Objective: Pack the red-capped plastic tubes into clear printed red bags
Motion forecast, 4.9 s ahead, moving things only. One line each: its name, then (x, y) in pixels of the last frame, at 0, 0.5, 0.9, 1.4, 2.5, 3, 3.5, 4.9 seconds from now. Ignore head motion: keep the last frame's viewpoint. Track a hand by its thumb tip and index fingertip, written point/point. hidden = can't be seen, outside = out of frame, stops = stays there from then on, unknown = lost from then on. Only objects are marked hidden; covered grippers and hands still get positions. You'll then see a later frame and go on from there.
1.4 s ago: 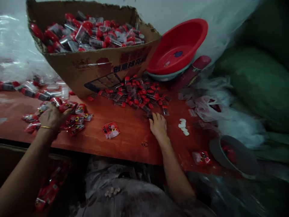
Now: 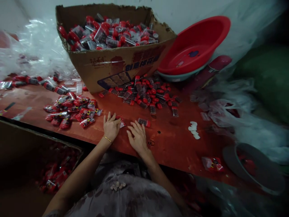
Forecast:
red-capped plastic tube: (144, 122) (144, 122) (144, 122) (146, 134) (143, 131) (140, 139) (139, 137) (128, 126)
clear printed red bag: (121, 124) (126, 119) (128, 122) (127, 123) (124, 127) (127, 129) (128, 129) (123, 123)
left hand: (120, 121)/(121, 118) (127, 122)/(125, 118) (129, 123)/(126, 124) (127, 120)/(126, 124) (124, 123)/(125, 128) (128, 128)/(128, 131) (135, 135)/(132, 132) (130, 124)/(131, 123)
right hand: (129, 131)/(127, 127) (130, 122)/(128, 129) (133, 122)/(129, 125) (149, 131)/(148, 127) (143, 134)/(143, 132) (140, 139)/(140, 140) (139, 135)/(138, 136) (133, 130)/(132, 129)

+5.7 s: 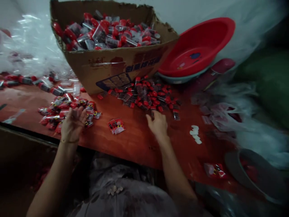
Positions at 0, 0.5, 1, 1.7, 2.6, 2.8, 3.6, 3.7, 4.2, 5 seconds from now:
red-capped plastic tube: (153, 113) (149, 129) (149, 129) (150, 130) (150, 130) (150, 130) (140, 146) (139, 146) (138, 140) (126, 133)
clear printed red bag: (117, 127) (117, 127) (119, 127) (130, 124) (129, 126) (130, 128) (131, 134) (131, 135) (130, 131) (121, 128)
left hand: (74, 109)/(81, 108) (120, 128)/(121, 123) (120, 126)/(119, 121) (128, 125)/(126, 120) (132, 127)/(131, 125) (130, 126)/(127, 126) (131, 129)/(129, 130) (131, 129)/(129, 129) (135, 135)/(132, 131) (129, 127)/(132, 128)
right hand: (146, 116)/(148, 113) (147, 136)/(148, 128) (137, 136)/(136, 132) (132, 125)/(128, 128) (134, 129)/(129, 133) (138, 128)/(135, 128) (142, 146)/(138, 148) (140, 145)/(137, 147) (140, 139)/(136, 141) (131, 137)/(128, 137)

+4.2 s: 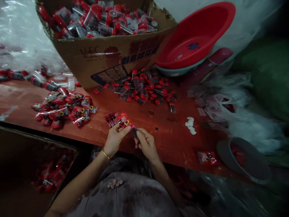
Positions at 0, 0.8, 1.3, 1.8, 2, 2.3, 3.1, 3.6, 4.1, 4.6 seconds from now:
red-capped plastic tube: (134, 132) (122, 126) (98, 113) (80, 102) stops
clear printed red bag: (126, 124) (117, 121) (97, 112) (80, 102) stops
red-capped plastic tube: hidden hidden hidden (140, 119) (139, 125) (134, 126) (139, 125) (143, 125) (139, 125) (136, 138)
clear printed red bag: hidden hidden hidden (117, 120) (117, 120) (117, 120) (126, 116) (121, 121) (121, 121) (125, 125)
left hand: (131, 127)/(129, 124) (125, 120)/(128, 121) (106, 110)/(109, 113) (119, 118)/(118, 113) (117, 119)/(119, 117) (119, 119)/(121, 116) (126, 119)/(124, 116) (127, 122)/(124, 122) (124, 118)/(121, 121) (128, 123)/(126, 125)
right hand: (136, 131)/(132, 133) (127, 129)/(125, 130) (119, 114)/(123, 114) (140, 120)/(139, 115) (138, 126)/(138, 121) (130, 125)/(129, 121) (130, 118)/(127, 122) (127, 123)/(124, 128) (140, 129)/(142, 122) (138, 137)/(135, 137)

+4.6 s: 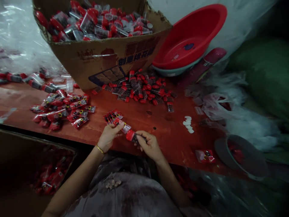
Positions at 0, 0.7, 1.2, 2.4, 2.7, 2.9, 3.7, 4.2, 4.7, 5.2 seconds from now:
red-capped plastic tube: (133, 137) (132, 138) (131, 137) (129, 139) (130, 138) (130, 136) (129, 130) (121, 129) (120, 128) (83, 120)
clear printed red bag: (122, 125) (125, 132) (121, 126) (122, 130) (125, 131) (124, 128) (124, 123) (115, 126) (114, 125) (80, 121)
left hand: (125, 123)/(123, 125) (122, 123)/(121, 129) (124, 122)/(123, 126) (123, 122)/(122, 129) (125, 125)/(124, 127) (129, 130)/(127, 130) (127, 128)/(126, 128) (126, 127)/(126, 127) (121, 125)/(125, 126) (93, 121)/(94, 121)
right hand: (136, 136)/(133, 137) (134, 135)/(131, 137) (134, 136)/(131, 137) (133, 137)/(129, 138) (134, 137)/(130, 138) (134, 136)/(130, 136) (135, 132)/(131, 130) (128, 132)/(124, 132) (123, 132)/(124, 131) (115, 118)/(119, 114)

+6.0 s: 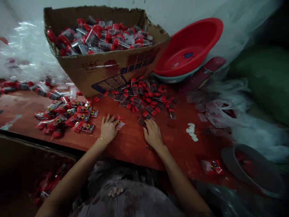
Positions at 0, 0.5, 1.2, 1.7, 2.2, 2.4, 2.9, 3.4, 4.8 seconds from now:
red-capped plastic tube: (143, 123) (145, 127) (145, 127) (140, 129) (137, 145) (134, 146) (132, 143) (128, 137) hidden
clear printed red bag: (119, 123) (121, 125) (123, 128) (124, 132) (124, 132) (124, 136) (123, 133) (123, 131) hidden
red-capped plastic tube: (148, 116) (149, 118) (149, 118) (149, 118) (149, 118) (149, 118) (149, 118) (149, 118) (145, 123)
left hand: (121, 125)/(122, 122) (120, 125)/(122, 122) (121, 128)/(118, 130) (124, 129)/(121, 132) (124, 129)/(122, 132) (124, 131)/(123, 134) (128, 136)/(126, 133) (128, 136)/(126, 134) (92, 108)/(99, 111)
right hand: (145, 128)/(144, 121) (128, 129)/(127, 125) (128, 131)/(122, 130) (145, 130)/(141, 128) (141, 148)/(142, 153) (138, 149)/(140, 155) (135, 145)/(137, 151) (132, 142)/(131, 148) (146, 126)/(144, 119)

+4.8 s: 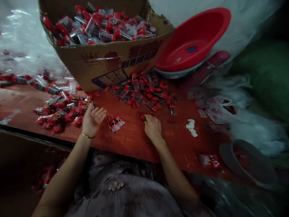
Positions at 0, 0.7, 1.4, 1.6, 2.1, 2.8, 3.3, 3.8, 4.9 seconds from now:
red-capped plastic tube: (145, 118) (147, 122) (148, 129) (148, 129) (143, 129) (137, 138) (136, 134) (132, 132) (122, 129)
clear printed red bag: (116, 124) (119, 123) (124, 125) (122, 125) (121, 123) (123, 129) (124, 125) (123, 126) (115, 125)
left hand: (92, 103)/(100, 106) (121, 122)/(122, 122) (128, 129)/(124, 130) (123, 126)/(119, 129) (122, 122)/(121, 124) (125, 129)/(123, 132) (127, 132)/(126, 129) (129, 130)/(128, 128) (122, 129)/(126, 131)
right hand: (147, 121)/(144, 115) (138, 128)/(137, 124) (129, 128)/(127, 134) (134, 130)/(131, 129) (143, 132)/(144, 129) (137, 140)/(136, 136) (136, 136)/(136, 132) (131, 134)/(130, 134) (122, 132)/(124, 131)

